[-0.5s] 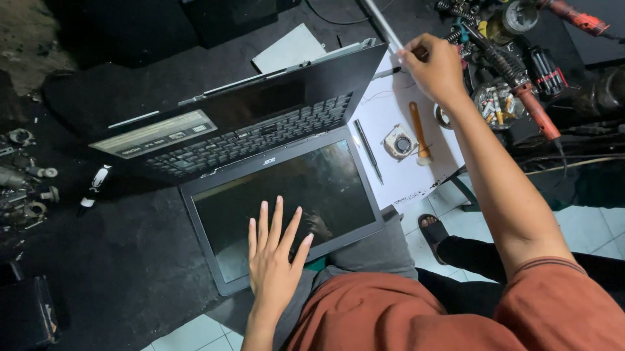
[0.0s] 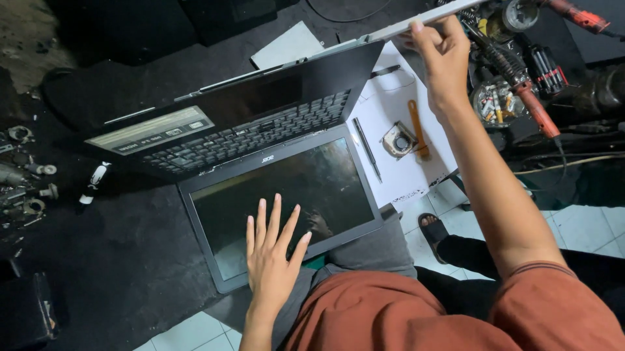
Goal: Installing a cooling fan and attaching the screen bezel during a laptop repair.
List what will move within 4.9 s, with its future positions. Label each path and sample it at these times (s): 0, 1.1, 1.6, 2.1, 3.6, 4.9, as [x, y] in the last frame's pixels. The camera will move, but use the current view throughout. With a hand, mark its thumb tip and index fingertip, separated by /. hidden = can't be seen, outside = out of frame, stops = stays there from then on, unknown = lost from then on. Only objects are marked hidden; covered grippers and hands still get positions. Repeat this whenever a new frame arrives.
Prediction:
long silver hinge cover strip: [426, 19] [271, 147] [288, 163] [257, 163] [272, 152] [261, 154]
left hand: [308, 237]/[299, 205] [203, 196]/[187, 181] [200, 194]/[193, 184] [207, 190]/[192, 180] [219, 188]/[208, 179] [214, 189]/[196, 178]
right hand: [414, 28]/[417, 21] [323, 166]/[305, 159] [352, 172]/[318, 162] [302, 152]/[284, 150] [330, 138]/[334, 129] [321, 137]/[323, 132]

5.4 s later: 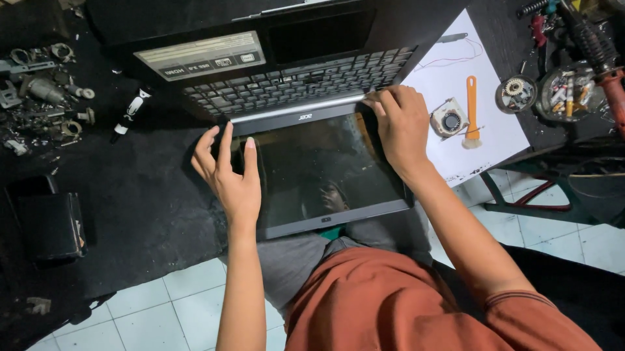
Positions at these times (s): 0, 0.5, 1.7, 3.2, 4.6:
long silver hinge cover strip: [301, 108] [298, 108] [303, 122] [294, 111] [299, 108]
left hand: [249, 142]/[232, 124] [253, 143]/[234, 123] [242, 140]/[235, 137] [251, 146]/[226, 127] [260, 144]/[240, 126]

